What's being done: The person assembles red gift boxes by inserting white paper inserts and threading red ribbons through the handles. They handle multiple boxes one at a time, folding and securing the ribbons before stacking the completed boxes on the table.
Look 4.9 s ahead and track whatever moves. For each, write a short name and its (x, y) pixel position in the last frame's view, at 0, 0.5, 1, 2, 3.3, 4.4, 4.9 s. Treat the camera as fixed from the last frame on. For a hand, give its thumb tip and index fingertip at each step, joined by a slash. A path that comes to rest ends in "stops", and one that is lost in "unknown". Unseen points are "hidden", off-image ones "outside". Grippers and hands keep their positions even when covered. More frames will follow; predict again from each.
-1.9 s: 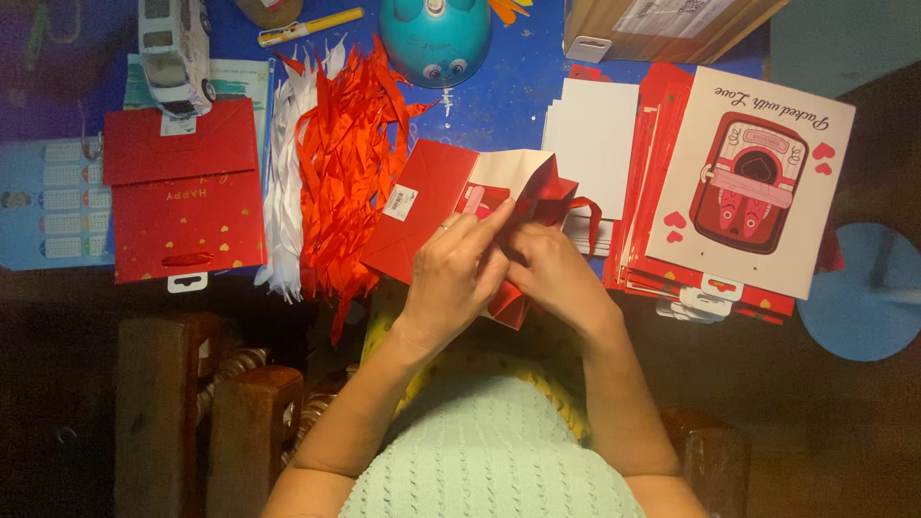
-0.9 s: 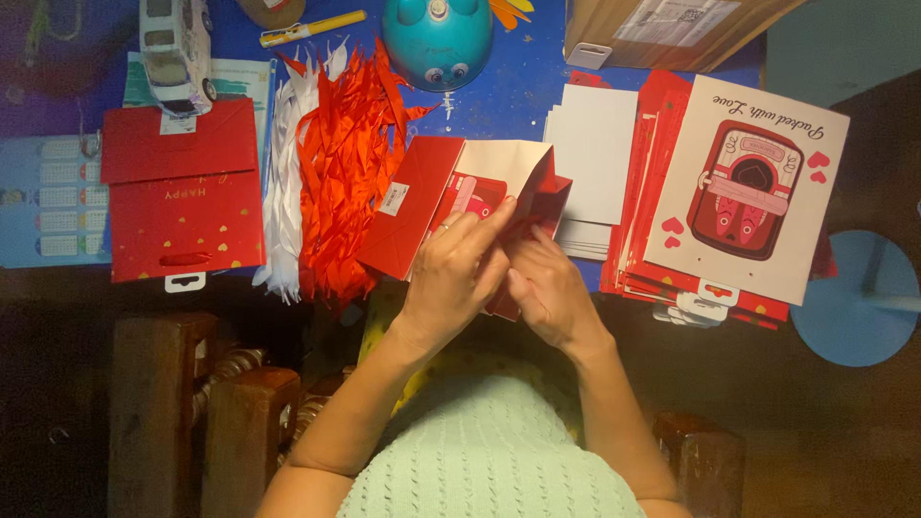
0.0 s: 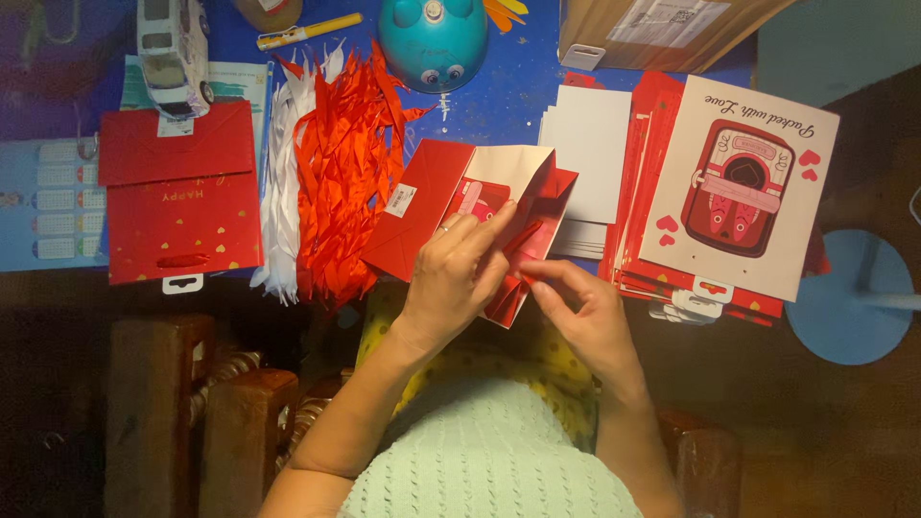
red and cream gift bag with ribbon handles: (471, 223) (470, 222) (475, 222) (513, 212) (515, 230) (482, 198) (233, 169)
left hand: (494, 251)/(509, 201) (491, 246)/(503, 196) (498, 245)/(509, 194) (504, 253)/(518, 211) (498, 260)/(509, 260) (527, 269)/(504, 202) (331, 200)/(280, 162)
right hand: (536, 288)/(526, 265) (561, 251)/(580, 213) (556, 256)/(545, 245) (580, 250)/(579, 249) (639, 205)/(609, 185) (552, 245)/(554, 237) (336, 206)/(328, 186)

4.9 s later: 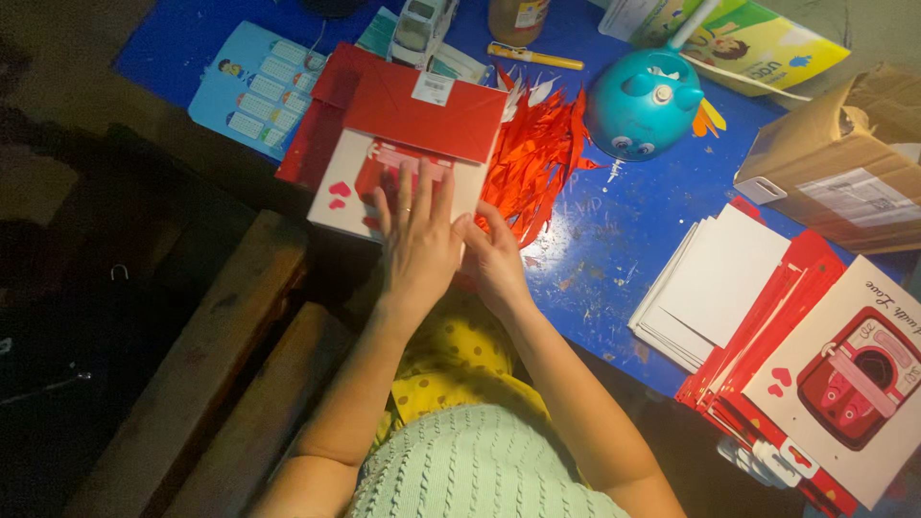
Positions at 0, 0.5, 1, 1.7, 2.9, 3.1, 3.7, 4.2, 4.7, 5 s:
red and cream gift bag with ribbon handles: (407, 155) (372, 169) stops
red and cream gift bag with hang tab: (852, 377) (852, 377) (852, 377) (834, 403) (594, 254) (589, 261) (591, 258) (646, 281) (631, 272) (687, 262)
left hand: (467, 218)/(446, 167) (519, 256)/(517, 213) (685, 404)/(723, 361) (720, 433)/(719, 411) (637, 337)/(647, 270) (612, 313)/(615, 284) (605, 299)/(608, 292) (624, 344)/(649, 343) (657, 265)/(699, 261) (639, 239)/(668, 240)
right hand: (463, 223)/(461, 201) (518, 268)/(525, 232) (726, 408)/(781, 392) (797, 488)/(841, 490) (608, 310)/(597, 304) (620, 331)/(670, 313) (624, 328)/(638, 308) (607, 280)/(611, 274) (577, 266)/(585, 260) (775, 334)/(765, 321)

